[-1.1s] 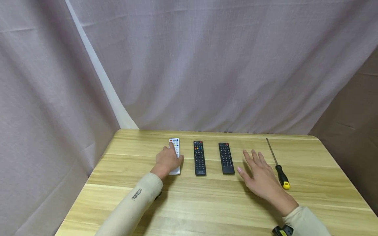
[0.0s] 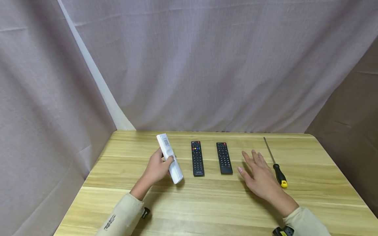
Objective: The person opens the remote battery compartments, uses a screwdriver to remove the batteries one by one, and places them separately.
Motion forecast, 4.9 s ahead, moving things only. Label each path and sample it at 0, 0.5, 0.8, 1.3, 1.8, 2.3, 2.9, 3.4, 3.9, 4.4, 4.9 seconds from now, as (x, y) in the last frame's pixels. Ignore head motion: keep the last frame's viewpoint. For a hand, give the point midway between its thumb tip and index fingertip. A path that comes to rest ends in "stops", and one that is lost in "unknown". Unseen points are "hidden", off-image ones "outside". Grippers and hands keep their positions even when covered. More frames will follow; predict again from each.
white remote control: (170, 159) (170, 159) (171, 159) (175, 160) (177, 162) (177, 162) (177, 165) (177, 166) (178, 166) (182, 165) (183, 163)
white battery cover: (176, 172) (177, 173) (179, 173) (182, 174) (183, 178) (183, 179) (181, 181) (181, 181) (181, 181) (183, 180) (184, 178)
left hand: (178, 151) (178, 153) (180, 153) (184, 154) (188, 156) (187, 156) (186, 158) (186, 157) (187, 157) (190, 157) (191, 154)
right hand: (246, 158) (241, 160) (226, 168) (197, 180) (190, 179) (187, 176) (186, 179) (184, 178) (185, 179) (187, 178) (189, 177)

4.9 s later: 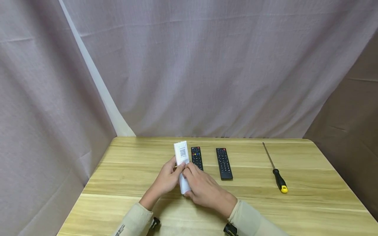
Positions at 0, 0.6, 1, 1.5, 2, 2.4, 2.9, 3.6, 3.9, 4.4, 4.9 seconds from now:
white remote control: (184, 168) (178, 163) (173, 162) (163, 167) (158, 167) stops
white battery cover: (185, 184) (189, 180) (189, 178) (188, 178) (182, 182) (180, 184) (177, 182) (175, 179) (175, 175) (177, 168) (177, 167)
blue and silver battery: hidden (182, 175) (177, 175) (167, 178) (162, 179) stops
blue and silver battery: hidden (185, 174) (180, 174) (170, 177) (165, 177) stops
left hand: (191, 159) (187, 156) (181, 155) (171, 159) (166, 159) stops
right hand: (190, 182) (191, 178) (194, 180) (194, 179) (188, 181) (190, 186) (186, 189) (184, 190) (185, 186) (186, 184) (186, 181)

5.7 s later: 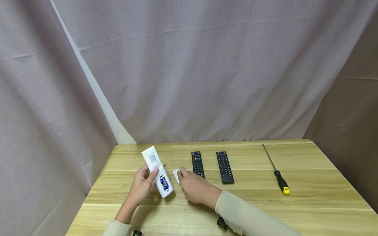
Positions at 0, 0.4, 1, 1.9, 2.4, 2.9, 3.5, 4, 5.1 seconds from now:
white remote control: (158, 172) (161, 170) (165, 171) (166, 171) (163, 170) (162, 171) (163, 172) (161, 171) (157, 156)
black and yellow screwdriver: (276, 170) (276, 170) (276, 170) (276, 170) (275, 170) (276, 171) (274, 172) (270, 167) (215, 179)
blue and silver battery: (163, 184) (167, 183) (170, 183) (170, 184) (168, 183) (167, 183) (167, 185) (166, 184) (167, 165)
blue and silver battery: (166, 183) (169, 181) (173, 182) (173, 182) (171, 182) (170, 182) (170, 183) (169, 183) (169, 163)
left hand: (166, 165) (169, 164) (174, 164) (174, 164) (171, 164) (170, 164) (171, 166) (169, 165) (164, 154)
right hand: (187, 178) (208, 178) (231, 182) (278, 171) (287, 178) (286, 180) (286, 181) (283, 176) (230, 186)

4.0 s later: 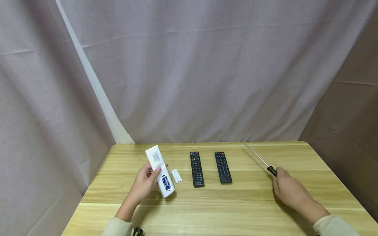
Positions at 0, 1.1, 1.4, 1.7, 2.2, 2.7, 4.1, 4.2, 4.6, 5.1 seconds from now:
white remote control: (160, 171) (156, 156) (154, 152) (153, 153) (157, 152) (152, 153) (150, 157) stops
black and yellow screwdriver: (268, 167) (214, 178) (209, 182) (208, 182) (206, 180) (205, 180) (202, 185) (202, 186) (200, 187) (202, 190)
blue and silver battery: (165, 184) (166, 165) (166, 161) (165, 161) (169, 162) (165, 161) (161, 164) (161, 164) (162, 164) (172, 180)
blue and silver battery: (168, 182) (168, 163) (168, 159) (167, 159) (171, 159) (167, 158) (164, 161) stops
left hand: (169, 165) (163, 154) (161, 151) (160, 152) (165, 153) (159, 152) (155, 155) stops
right hand: (280, 176) (229, 186) (224, 190) (223, 190) (220, 188) (219, 188) (216, 193) (215, 193) stops

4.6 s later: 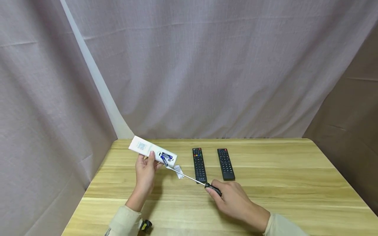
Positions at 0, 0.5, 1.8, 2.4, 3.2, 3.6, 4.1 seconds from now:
black and yellow screwdriver: (203, 184) (205, 187) (205, 187) (206, 186) (206, 178) (205, 176) (203, 175)
blue and silver battery: (164, 161) (174, 176) stops
right hand: (216, 191) (217, 192) (217, 193) (218, 193) (217, 184) (216, 183) (214, 182)

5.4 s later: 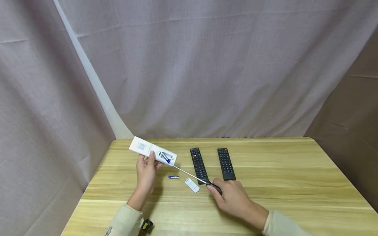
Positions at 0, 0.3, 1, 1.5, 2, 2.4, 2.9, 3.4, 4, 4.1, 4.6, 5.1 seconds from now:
white remote control: (153, 151) (154, 152) (153, 155) (151, 155) (151, 157) (153, 162) (156, 168) (161, 170) stops
black and yellow screwdriver: (204, 182) (203, 183) (207, 189) (209, 190) (213, 181) stops
blue and silver battery: (166, 158) (166, 159) (184, 179) stops
left hand: (159, 149) (160, 150) (160, 152) (158, 153) (158, 153) (157, 153) (163, 159) (168, 161) (171, 159) stops
right hand: (217, 188) (216, 189) (220, 196) (221, 196) (224, 188) stops

